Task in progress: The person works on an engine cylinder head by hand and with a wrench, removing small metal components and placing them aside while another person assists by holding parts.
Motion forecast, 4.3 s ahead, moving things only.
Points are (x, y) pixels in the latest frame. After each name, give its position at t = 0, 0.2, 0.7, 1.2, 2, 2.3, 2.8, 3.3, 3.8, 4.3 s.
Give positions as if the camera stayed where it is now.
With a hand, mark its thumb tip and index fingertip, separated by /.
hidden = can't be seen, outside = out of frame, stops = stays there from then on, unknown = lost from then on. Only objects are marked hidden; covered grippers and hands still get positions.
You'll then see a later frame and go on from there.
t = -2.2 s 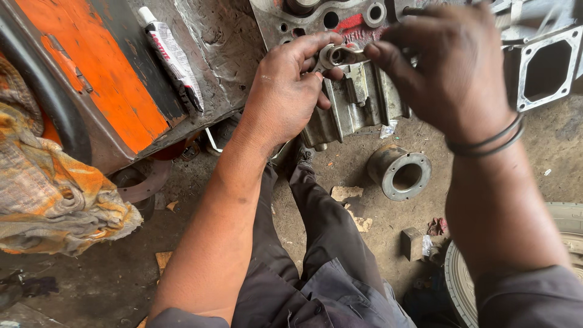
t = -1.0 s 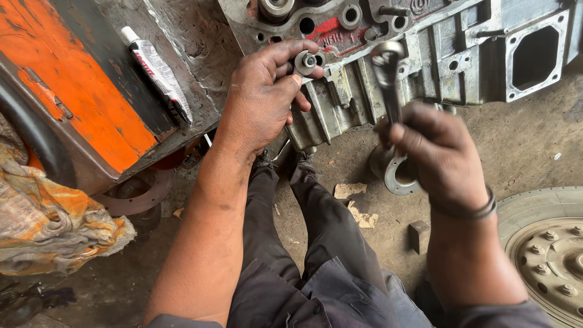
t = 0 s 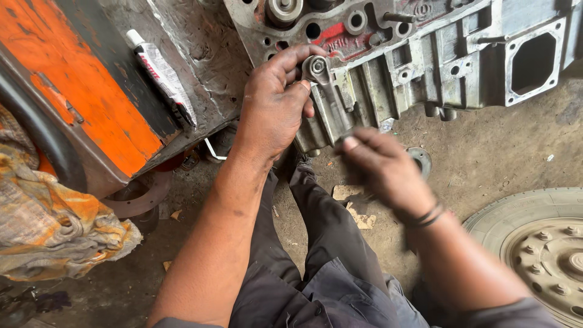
long double-ended ring spanner: (339, 123) (321, 127) (373, 101) (378, 49) (385, 76) (385, 75) (383, 85) (375, 102) (294, 146) hidden
short silver combination wrench: hidden hidden hidden hidden (300, 86) (300, 84) (300, 84) (303, 87) (240, 132) hidden
left hand: (310, 82)/(325, 53) (307, 84)/(324, 55) (312, 86)/(328, 54) (308, 85)/(324, 53) (300, 94)/(314, 45) (300, 93)/(315, 50) (304, 94)/(312, 55) (300, 97)/(307, 66) (247, 125)/(251, 127) (257, 133)/(259, 137)
right hand: (347, 140)/(338, 151) (328, 144)/(314, 163) (385, 95)/(399, 119) (389, 41)/(430, 45) (394, 88)/(403, 76) (416, 90)/(407, 69) (403, 94)/(423, 104) (389, 117)/(400, 121) (273, 226)/(256, 210) outside

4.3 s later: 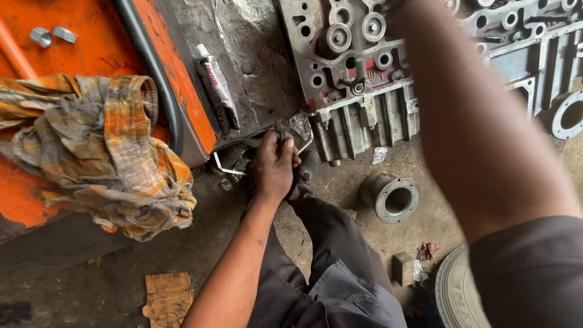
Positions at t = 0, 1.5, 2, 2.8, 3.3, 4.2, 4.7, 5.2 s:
long double-ended ring spanner: hidden (336, 140) (333, 127) outside outside stops
short silver combination wrench: hidden hidden (317, 115) (371, 101) (368, 92) (364, 96) (371, 94) (371, 96)
small steel nut on a stud: (358, 88) (358, 88) (358, 88) (349, 81) (346, 78) (344, 80) (350, 76) (350, 76)
left hand: (290, 139)/(290, 143) (346, 145)/(353, 147) (345, 130)/(341, 112) outside stops
right hand: (373, 20)/(379, 32) (353, 165)/(344, 158) (341, 153)/(339, 143) (380, 105)/(378, 114) (382, 94)/(378, 98) (377, 97)/(376, 105) (382, 95)/(380, 103) (382, 97)/(379, 106)

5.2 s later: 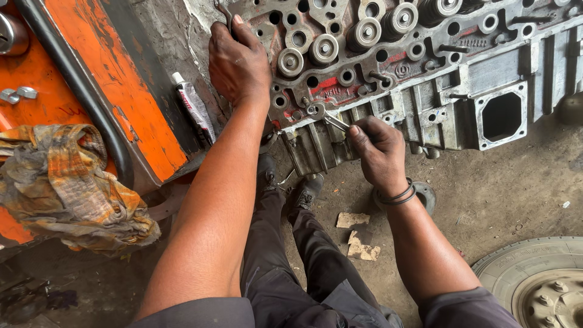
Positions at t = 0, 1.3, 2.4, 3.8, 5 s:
short silver combination wrench: (341, 126) (338, 132) (344, 99) (338, 134) (288, 134)
right hand: (350, 128)/(350, 135) (350, 139)/(356, 140) (375, 64)/(386, 81) (346, 147)/(352, 137) (241, 140)/(258, 148)

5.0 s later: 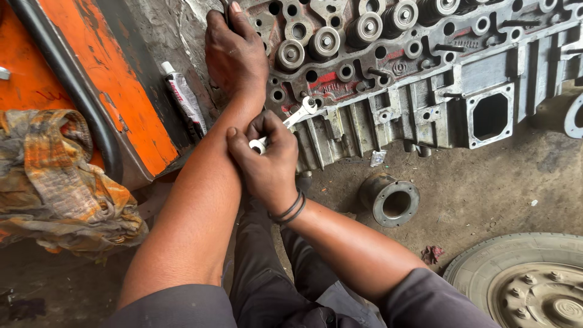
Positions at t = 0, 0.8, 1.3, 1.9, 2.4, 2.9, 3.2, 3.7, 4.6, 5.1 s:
short silver combination wrench: (284, 126) (348, 127) (336, 112) (315, 120) (325, 118) (321, 106) (322, 106) (319, 102) (310, 113) (320, 103)
left hand: (235, 8)/(233, 27) (232, 15)/(231, 22) (230, 13)/(228, 18) (231, 15)/(226, 19) (231, 16)/(231, 27) (230, 15)/(236, 28) (230, 15)/(234, 28) (232, 16)/(235, 30) (237, 18)/(236, 33) (236, 19)/(243, 37)
right hand: (235, 131)/(253, 140) (349, 134)/(352, 138) (331, 108)/(341, 125) (315, 115)/(306, 128) (322, 117)/(322, 131) (316, 108)/(323, 122) (315, 109)/(323, 122) (316, 106)/(319, 123) (314, 108)/(308, 129) (317, 101)/(325, 115)

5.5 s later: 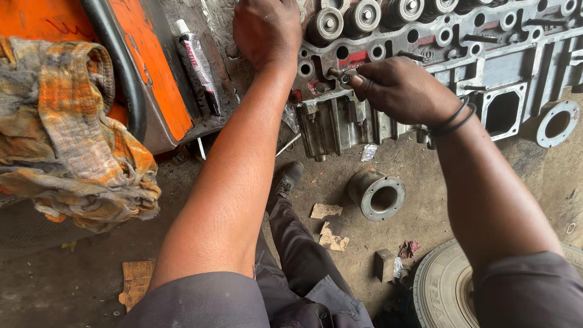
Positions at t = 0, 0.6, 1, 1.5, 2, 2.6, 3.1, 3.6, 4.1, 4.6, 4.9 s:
long double-ended ring spanner: hidden hidden hidden hidden (222, 14) (303, 156) (308, 166) (314, 169) (318, 167) (324, 165) (316, 166)
short silver combination wrench: (353, 78) (350, 73) (349, 75) (352, 73) (364, 62) (372, 54) (360, 56) (352, 60) (346, 59) (351, 59) (354, 62)
left hand: outside/(272, 5) outside/(273, 5) outside outside (238, 5)/(249, 25) (313, 122)/(312, 132) (323, 137)/(320, 137) (318, 142)/(316, 134) (313, 140)/(319, 131) (313, 137)/(319, 126) (316, 141)/(321, 132)
right hand: (351, 79)/(365, 94) (342, 80)/(355, 94) (343, 79)/(357, 92) (345, 76)/(355, 90) (358, 68)/(364, 76) (363, 60)/(368, 67) (351, 58)/(362, 68) (343, 66)/(355, 74) (339, 65)/(350, 73) (345, 65)/(355, 75) (349, 67)/(356, 76)

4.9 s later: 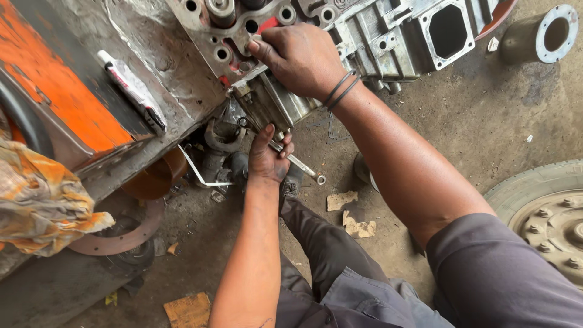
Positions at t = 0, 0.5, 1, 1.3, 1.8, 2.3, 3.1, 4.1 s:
long double-ended ring spanner: (281, 150) (279, 158) (176, 72) outside outside outside outside outside
short silver combination wrench: (256, 38) (260, 36) (261, 38) (266, 46) (271, 49) (274, 40) (270, 40) (275, 57)
left hand: (269, 126)/(276, 119) (272, 127)/(276, 131) (201, 65)/(199, 74) outside outside outside outside outside
right hand: (250, 43)/(268, 51) (256, 43)/(273, 54) (258, 47)/(278, 52) (259, 59)/(283, 55) (259, 65)/(288, 55) (259, 50)/(289, 49) (252, 52)/(287, 51) (276, 59)/(273, 81)

